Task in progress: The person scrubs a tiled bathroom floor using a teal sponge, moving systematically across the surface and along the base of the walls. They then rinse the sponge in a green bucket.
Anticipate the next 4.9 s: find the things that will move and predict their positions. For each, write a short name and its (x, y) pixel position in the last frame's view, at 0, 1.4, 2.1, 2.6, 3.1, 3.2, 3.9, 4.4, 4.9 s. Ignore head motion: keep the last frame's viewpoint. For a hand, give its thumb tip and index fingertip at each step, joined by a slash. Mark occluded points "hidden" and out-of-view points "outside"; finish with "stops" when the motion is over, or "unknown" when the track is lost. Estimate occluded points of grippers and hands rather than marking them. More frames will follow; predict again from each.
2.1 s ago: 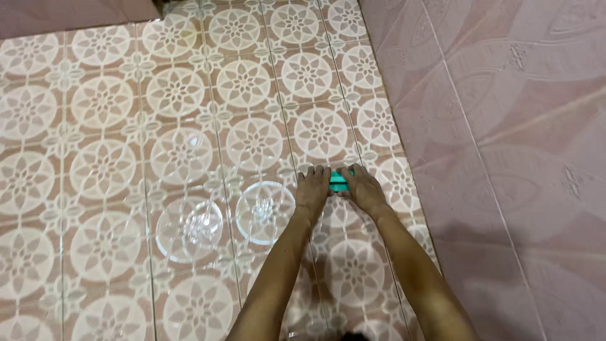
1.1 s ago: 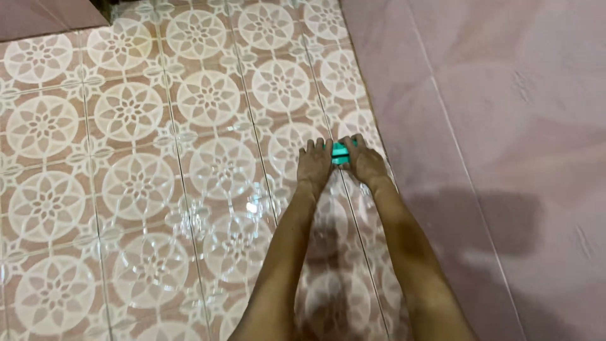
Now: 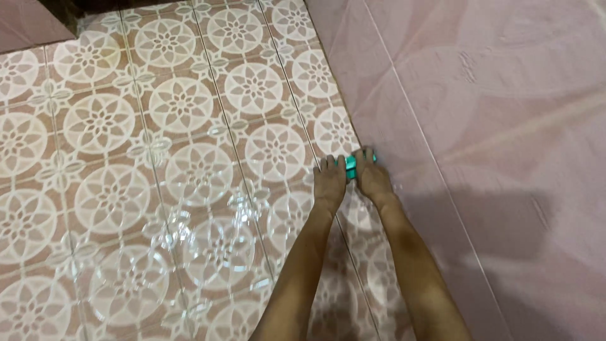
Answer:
teal scrubbing sponge: (350, 167) (365, 252) (303, 144) (293, 96) (299, 189) (297, 213) (270, 209) (240, 111) (241, 150)
left hand: (346, 178)/(339, 162) (353, 258)/(355, 247) (299, 158)/(291, 140) (287, 107)/(281, 90) (298, 204)/(289, 182) (296, 227)/(286, 206) (265, 223)/(257, 206) (236, 123)/(229, 106) (236, 162)/(229, 141)
right hand: (363, 177)/(355, 156) (375, 267)/(368, 239) (315, 149)/(304, 132) (307, 100)/(294, 83) (308, 199)/(302, 173) (309, 223)/(300, 194) (280, 219)/(264, 191) (250, 120)/(242, 97) (247, 161)/(244, 135)

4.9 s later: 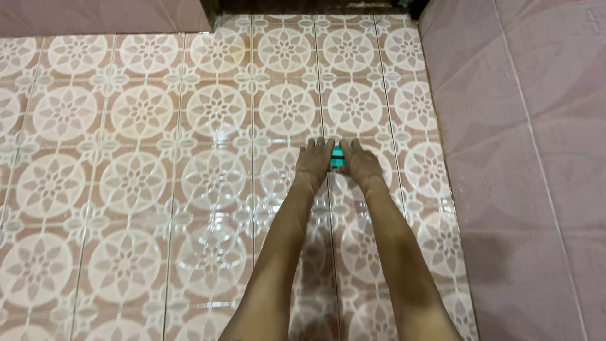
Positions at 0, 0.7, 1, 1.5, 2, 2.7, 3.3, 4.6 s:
teal scrubbing sponge: (337, 156) (294, 261) (293, 226) (302, 117) (295, 144) (257, 271) (251, 165) (217, 262)
left hand: (330, 167)/(329, 145) (286, 279)/(285, 252) (285, 240)/(283, 216) (292, 130)/(293, 108) (289, 157)/(285, 135) (251, 289)/(246, 264) (245, 177)/(241, 154) (213, 277)/(207, 250)
right hand: (339, 168)/(342, 143) (303, 275)/(299, 246) (299, 238)/(299, 213) (306, 127)/(305, 102) (300, 156)/(299, 130) (264, 284)/(258, 252) (259, 178)/(254, 150) (221, 278)/(217, 244)

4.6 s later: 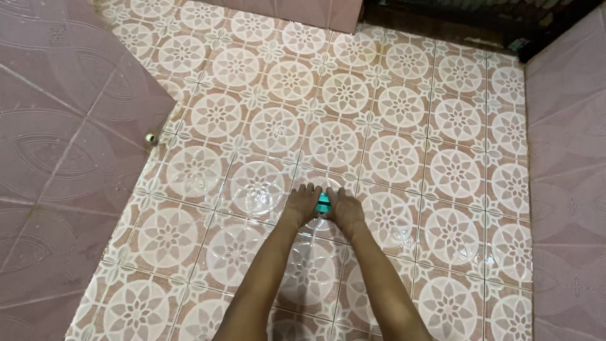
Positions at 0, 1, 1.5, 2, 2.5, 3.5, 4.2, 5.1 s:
teal scrubbing sponge: (324, 203) (329, 93) (312, 141) (286, 201) (294, 147) (272, 138) (242, 174) (248, 91)
left hand: (316, 214)/(318, 191) (323, 102)/(322, 85) (306, 150)/(305, 130) (278, 211)/(278, 193) (286, 159)/(287, 138) (266, 146)/(266, 128) (237, 188)/(237, 163) (238, 91)/(244, 82)
right hand: (325, 216)/(328, 189) (332, 101)/(334, 81) (313, 151)/(316, 128) (287, 212)/(286, 187) (295, 157)/(297, 135) (276, 147)/(277, 124) (243, 187)/(245, 164) (250, 99)/(250, 78)

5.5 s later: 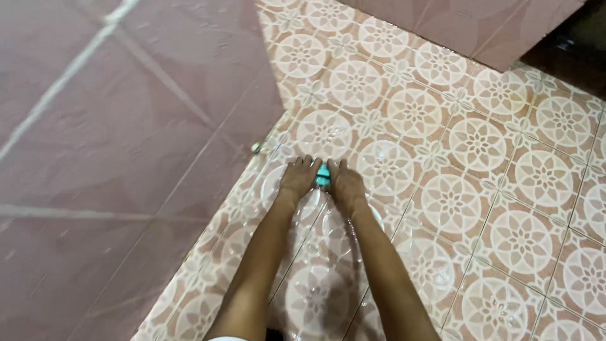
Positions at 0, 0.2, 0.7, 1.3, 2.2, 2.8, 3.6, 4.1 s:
teal scrubbing sponge: (323, 175) (301, 194) (301, 170) (334, 87) (556, 237) (527, 194) (341, 92) (516, 151)
left hand: (314, 183)/(318, 162) (293, 205)/(297, 183) (292, 166)/(293, 162) (324, 82)/(328, 78) (543, 224)/(541, 222) (510, 194)/(518, 182) (332, 101)/(334, 79) (498, 153)/(506, 136)
right hand: (325, 188)/(329, 161) (304, 208)/(306, 179) (301, 183)/(307, 157) (335, 98)/(340, 74) (552, 248)/(565, 228) (525, 205)/(537, 185) (345, 103)/(348, 78) (518, 160)/(528, 140)

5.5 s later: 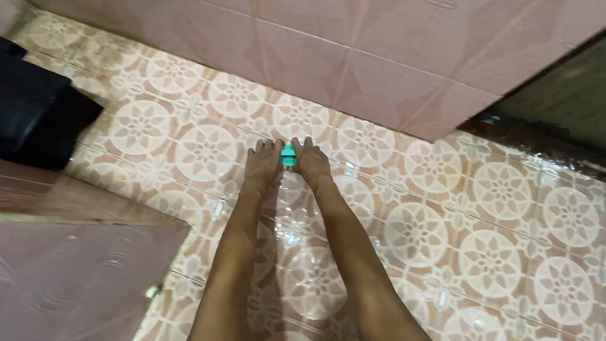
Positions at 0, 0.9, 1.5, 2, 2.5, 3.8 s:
teal scrubbing sponge: (288, 155) (605, 280) (451, 201) (367, 183) (527, 230) (419, 206)
left hand: (281, 166)/(280, 147) (581, 281)/(594, 267) (435, 196)/(441, 183) (358, 192)/(359, 171) (502, 224)/(512, 210) (417, 219)/(416, 195)
right hand: (293, 168)/(295, 139) outside (461, 213)/(462, 191) (373, 196)/(373, 167) (541, 245)/(548, 223) (419, 219)/(422, 189)

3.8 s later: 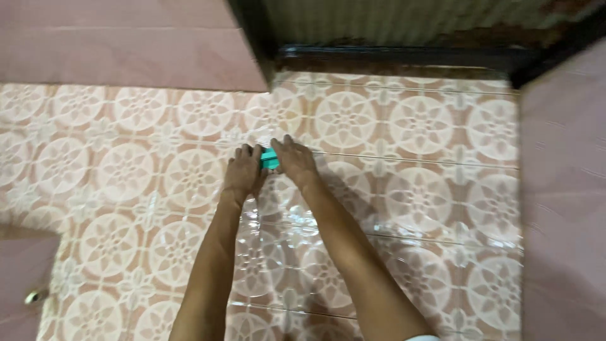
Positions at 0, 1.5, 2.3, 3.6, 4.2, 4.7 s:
teal scrubbing sponge: (270, 158) (263, 160) (459, 132) (286, 116) (482, 127) (313, 111)
left hand: (268, 171)/(259, 148) (258, 172)/(257, 153) (445, 127)/(450, 122) (272, 122)/(274, 113) (465, 116)/(471, 115) (301, 123)/(297, 104)
right hand: (278, 170)/(272, 141) (274, 171)/(269, 147) (454, 146)/(463, 120) (293, 126)/(292, 101) (473, 141)/(492, 121) (315, 121)/(321, 93)

